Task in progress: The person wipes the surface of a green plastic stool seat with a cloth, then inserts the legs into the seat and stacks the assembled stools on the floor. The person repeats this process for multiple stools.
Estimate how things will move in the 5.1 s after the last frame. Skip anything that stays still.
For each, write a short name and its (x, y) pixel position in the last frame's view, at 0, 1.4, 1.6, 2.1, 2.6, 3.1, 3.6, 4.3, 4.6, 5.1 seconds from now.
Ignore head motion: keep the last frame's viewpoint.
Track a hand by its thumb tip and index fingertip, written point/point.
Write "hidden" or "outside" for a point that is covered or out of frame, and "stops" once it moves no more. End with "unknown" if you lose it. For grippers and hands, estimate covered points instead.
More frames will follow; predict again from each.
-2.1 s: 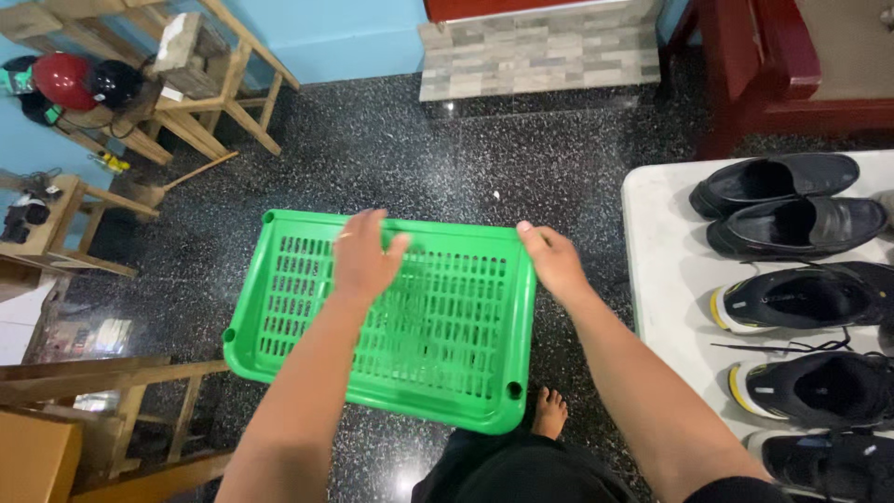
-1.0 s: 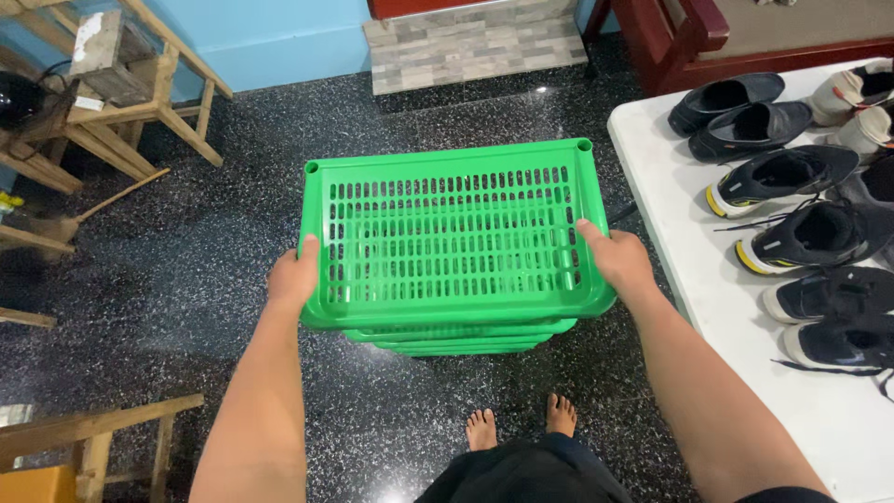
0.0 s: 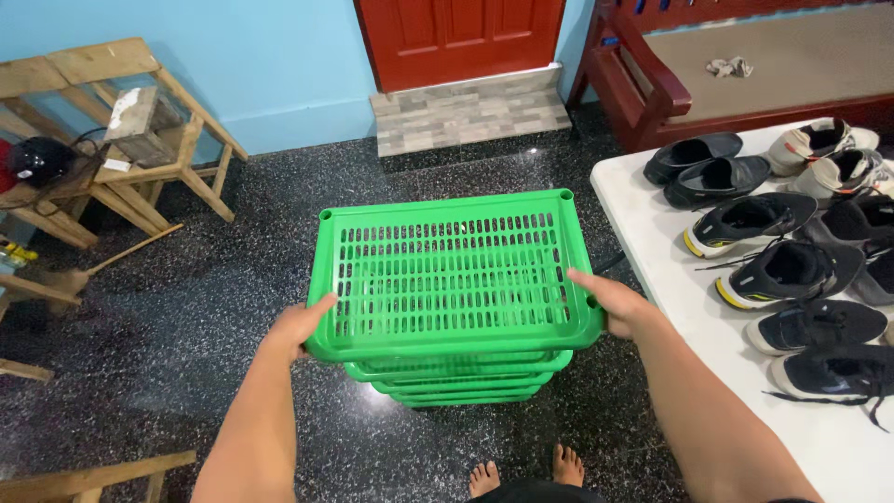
green plastic tiered rack: (453, 291) (456, 266) (458, 265) (472, 258) (472, 265) (478, 266) (411, 262) stops
left hand: (330, 296)/(327, 309) (413, 294)/(363, 278) (408, 290)/(362, 271) (406, 261)/(395, 236) (417, 298)/(405, 289) (422, 302)/(393, 273) (530, 273)/(509, 230) outside outside outside
right hand: (572, 273)/(562, 287) (604, 259)/(604, 256) (586, 269)/(585, 263) (578, 298)/(566, 308) (570, 300)/(563, 316) (572, 300)/(571, 318) (654, 396)/(641, 406) outside outside outside

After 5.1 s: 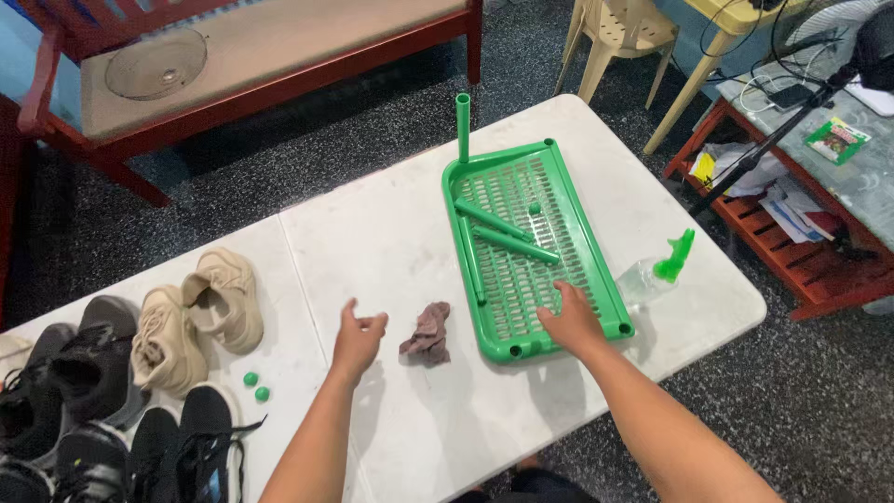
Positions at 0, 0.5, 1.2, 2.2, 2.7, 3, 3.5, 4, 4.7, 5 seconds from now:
brownish-pink cloth: (427, 334) (427, 334) (424, 290) (389, 259) (417, 265) (469, 285) (467, 290) (481, 294) (344, 273) (306, 324)
green plastic tube leg: (515, 245) (515, 245) (447, 273) (413, 267) (412, 234) (478, 266) (480, 269) (480, 270) (408, 295) (374, 335)
left hand: (385, 316)/(353, 300) (416, 327)/(402, 314) (417, 292)/(423, 283) (383, 240)/(393, 247) (431, 261)/(418, 261) (475, 297)/(463, 291) (475, 307)/(458, 297) (494, 279)/(495, 290) (338, 253)/(347, 258) (292, 305)/(303, 307)
right hand: (540, 310)/(558, 284) (544, 285)/(548, 258) (474, 312)/(468, 309) (445, 292)/(441, 292) (448, 284)/(438, 282) (464, 223)/(463, 239) (488, 209)/(484, 226) (480, 202)/(459, 221) (432, 291)/(418, 318) (404, 339)/(392, 347)

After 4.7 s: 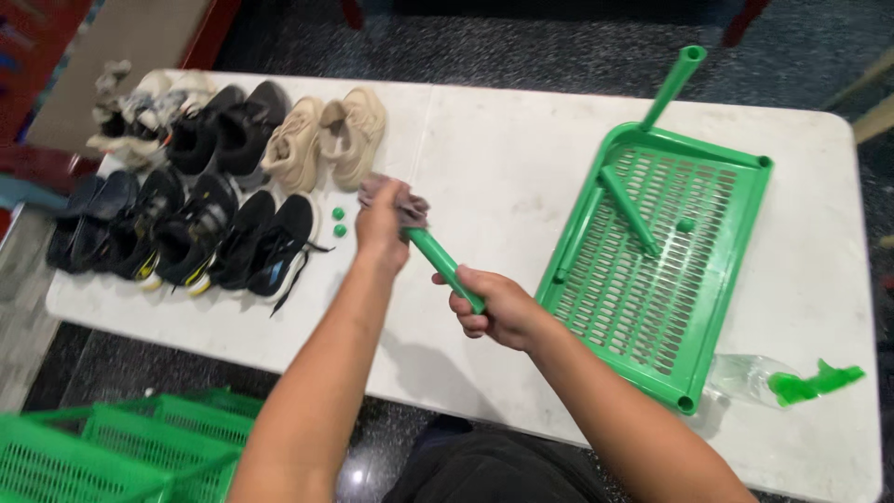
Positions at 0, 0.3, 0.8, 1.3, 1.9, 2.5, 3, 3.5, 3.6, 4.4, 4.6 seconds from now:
brownish-pink cloth: (395, 203) (342, 231) (225, 362) (208, 463) outside outside outside outside outside outside outside
green plastic tube leg: (437, 258) (389, 276) (286, 393) (200, 453) outside outside outside outside outside outside outside
left hand: (401, 180)/(408, 189) (338, 208)/(348, 214) (201, 343)/(220, 348) (212, 446)/(220, 435) outside outside outside outside outside outside outside
right hand: (460, 268)/(437, 283) (409, 297)/(402, 294) (304, 375)/(283, 412) (223, 452)/(229, 417) (91, 441)/(92, 460) (35, 499)/outside outside outside outside outside outside

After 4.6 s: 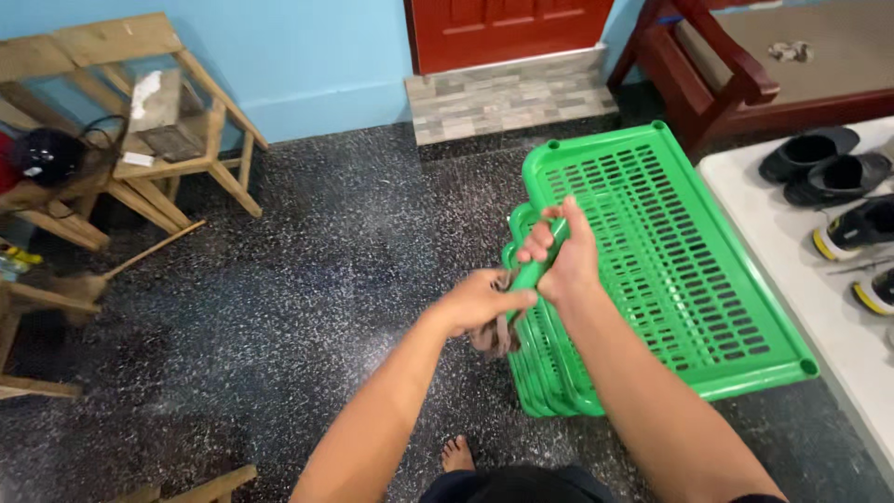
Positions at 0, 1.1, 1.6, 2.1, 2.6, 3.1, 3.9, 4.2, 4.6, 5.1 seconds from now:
brownish-pink cloth: (494, 328) (448, 348) (482, 250) (538, 180) (583, 124) (583, 120) (562, 123) (571, 126) (635, 156) (810, 354)
green plastic tube leg: (531, 272) (517, 268) (460, 182) (564, 123) (719, 88) (692, 77) (694, 83) (690, 93) (689, 84) (689, 84)
left hand: (530, 296)/(530, 299) (514, 315)/(503, 310) (487, 188)/(479, 185) (551, 169)/(534, 165) (618, 114)/(608, 110) (621, 102)/(615, 110) (597, 96)/(592, 107) (607, 95)/(600, 103) (686, 106)/(684, 118) (819, 362)/(824, 348)
right hand: (570, 200)/(550, 216) (563, 206)/(554, 221) (498, 204)/(489, 218) (546, 142)/(547, 136) (705, 102)/(727, 93) (676, 100)/(689, 97) (674, 114)/(688, 109) (654, 138)/(688, 131) (654, 160)/(634, 157) (860, 390)/(849, 363)

